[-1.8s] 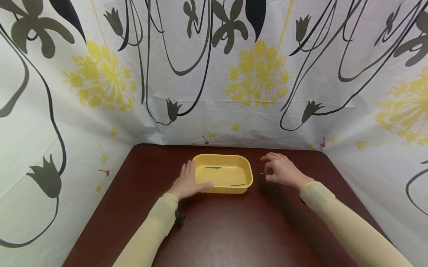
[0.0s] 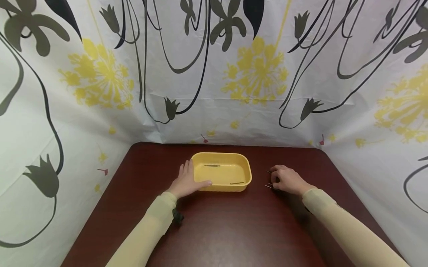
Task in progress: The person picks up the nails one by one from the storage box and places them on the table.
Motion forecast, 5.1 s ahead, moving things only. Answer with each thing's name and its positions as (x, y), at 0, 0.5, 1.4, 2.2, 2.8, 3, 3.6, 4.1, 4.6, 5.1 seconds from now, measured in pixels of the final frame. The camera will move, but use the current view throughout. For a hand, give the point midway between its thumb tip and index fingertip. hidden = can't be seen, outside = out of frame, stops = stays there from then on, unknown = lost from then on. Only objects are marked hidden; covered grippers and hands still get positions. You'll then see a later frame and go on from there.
thin metal nail: (272, 185) (280, 176) stops
thin metal nail: (237, 183) (237, 183) (237, 183) (237, 183) (237, 183) (239, 182) (234, 181) (230, 180) (222, 176) (213, 172)
right hand: (278, 184) (275, 167) (254, 167) (248, 172) stops

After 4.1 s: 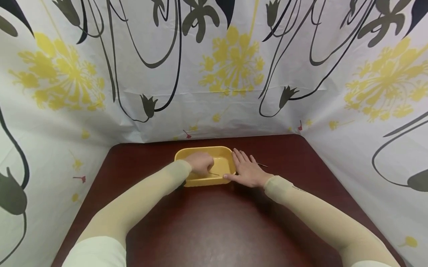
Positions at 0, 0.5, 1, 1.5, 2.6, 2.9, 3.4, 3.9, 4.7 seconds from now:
thin metal nail: (215, 174) (206, 171) (197, 168) (181, 160) (151, 172) (149, 177) stops
left hand: (209, 171) (202, 168) (191, 167) (178, 163) (145, 175) (144, 179) (144, 182) (151, 168) (193, 150)

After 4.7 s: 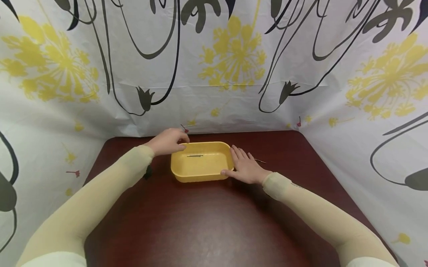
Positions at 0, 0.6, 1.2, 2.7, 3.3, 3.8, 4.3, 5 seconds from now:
thin metal nail: hidden hidden hidden hidden hidden hidden (211, 165) (198, 160)
left hand: (192, 146) (211, 160) (213, 172) (221, 172) (219, 171) (216, 170) (208, 166) (196, 161)

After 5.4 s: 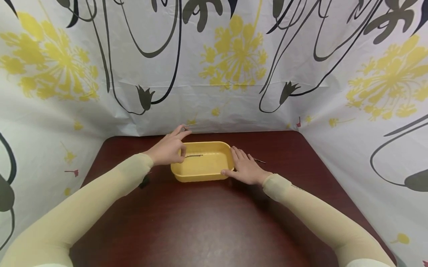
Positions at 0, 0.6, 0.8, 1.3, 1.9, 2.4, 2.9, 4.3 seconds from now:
thin metal nail: (190, 156) (167, 148) (160, 147) (146, 147) (139, 160) (139, 169) stops
left hand: (186, 158) (163, 152) (155, 150) (140, 151) (135, 163) (135, 170) (136, 171) (169, 137)

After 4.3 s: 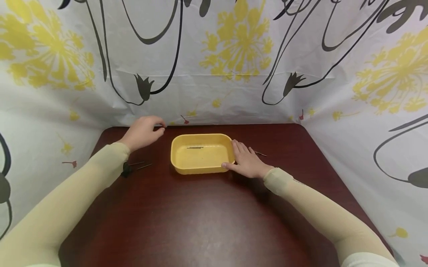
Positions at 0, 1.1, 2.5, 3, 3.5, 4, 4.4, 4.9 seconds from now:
left hand: (169, 129) (191, 144) (198, 149) (198, 149) (197, 151) (196, 153) (193, 152) (187, 152)

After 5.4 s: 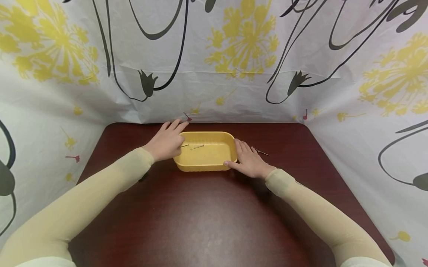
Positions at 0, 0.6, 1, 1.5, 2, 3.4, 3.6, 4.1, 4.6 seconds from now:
thin metal nail: (185, 146) (171, 145) (160, 148) (148, 154) (142, 165) hidden (139, 177) (138, 179) (136, 179)
left hand: (181, 148) (167, 149) (155, 152) (143, 160) (139, 169) unknown

